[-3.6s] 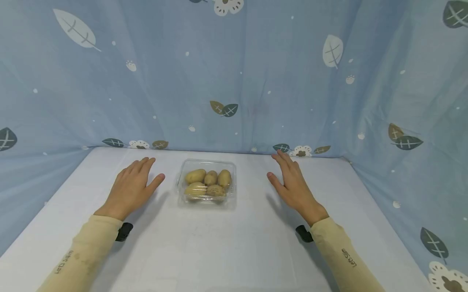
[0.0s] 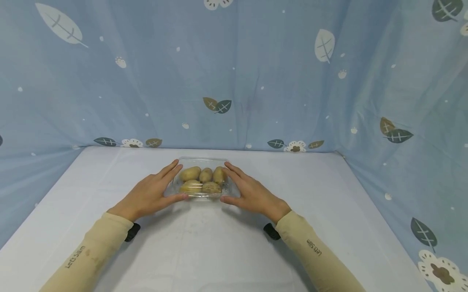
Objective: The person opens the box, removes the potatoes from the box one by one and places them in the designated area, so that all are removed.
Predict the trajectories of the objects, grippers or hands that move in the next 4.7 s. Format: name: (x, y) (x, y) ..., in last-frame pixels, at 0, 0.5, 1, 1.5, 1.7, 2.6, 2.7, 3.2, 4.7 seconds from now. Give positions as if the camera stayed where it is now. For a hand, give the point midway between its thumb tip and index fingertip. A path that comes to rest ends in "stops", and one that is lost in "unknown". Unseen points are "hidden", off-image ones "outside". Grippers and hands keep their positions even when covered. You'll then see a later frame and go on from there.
left hand: (180, 181) (181, 181) (181, 179) (180, 174) (180, 174) (179, 172) (179, 172) (180, 173) (177, 165)
right hand: (219, 185) (220, 183) (220, 183) (217, 182) (215, 181) (217, 180) (217, 179) (218, 181) (228, 168)

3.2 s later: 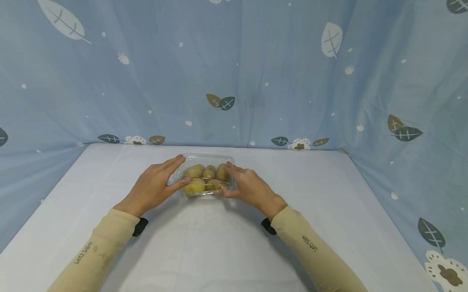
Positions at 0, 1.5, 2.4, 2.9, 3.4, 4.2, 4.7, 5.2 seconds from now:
clear plastic clamshell box: (206, 175) (207, 174) (207, 171) (207, 168) (208, 166) (208, 164) stops
left hand: (183, 170) (180, 163) (177, 160) (177, 157) unknown
right hand: (221, 179) (232, 166) (235, 160) (234, 158) (234, 156) (234, 154) (231, 155) (230, 158)

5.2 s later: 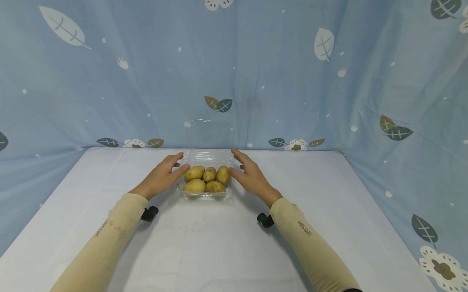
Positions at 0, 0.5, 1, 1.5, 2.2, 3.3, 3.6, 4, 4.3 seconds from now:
left hand: (182, 159) (181, 161) (180, 169) (181, 179) stops
right hand: (228, 159) (229, 160) (235, 160) (232, 160) (218, 162) (192, 183) (191, 184) (191, 186) (191, 189)

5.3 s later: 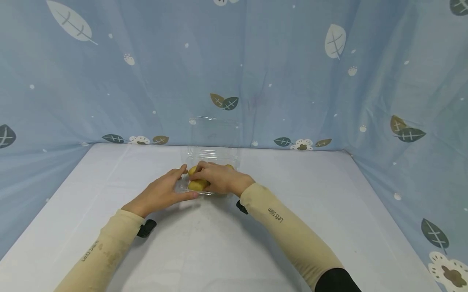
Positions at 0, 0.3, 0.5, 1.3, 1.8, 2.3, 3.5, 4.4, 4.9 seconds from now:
smooth yellow potato: (199, 185) (199, 185) (199, 185) (197, 181) (198, 178) (205, 175) (228, 166) (251, 164) (256, 166)
right hand: (193, 188) (194, 188) (194, 188) (192, 184) (193, 181) (199, 179) (223, 167) (246, 166) (252, 168)

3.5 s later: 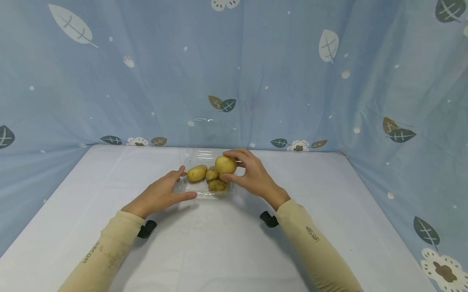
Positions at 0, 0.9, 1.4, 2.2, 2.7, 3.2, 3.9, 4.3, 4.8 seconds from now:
smooth yellow potato: (226, 165) (248, 164) (253, 166) (255, 173) stops
right hand: (221, 167) (243, 166) (249, 169) (251, 175) (251, 175) (253, 173) (254, 172) (254, 168) (252, 164)

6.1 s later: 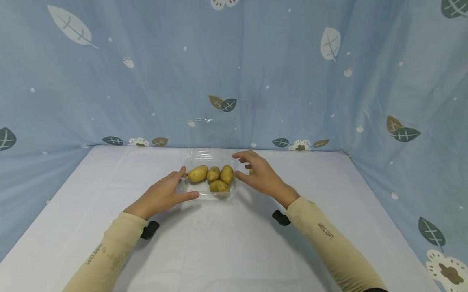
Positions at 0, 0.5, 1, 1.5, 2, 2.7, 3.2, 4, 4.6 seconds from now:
brown-spotted potato: (219, 187) (219, 187) (219, 187) (219, 187) (219, 187) (213, 186) stops
right hand: (232, 166) (225, 164) (219, 173) (216, 178) (211, 184) (207, 187) (205, 188) (202, 189) (200, 187)

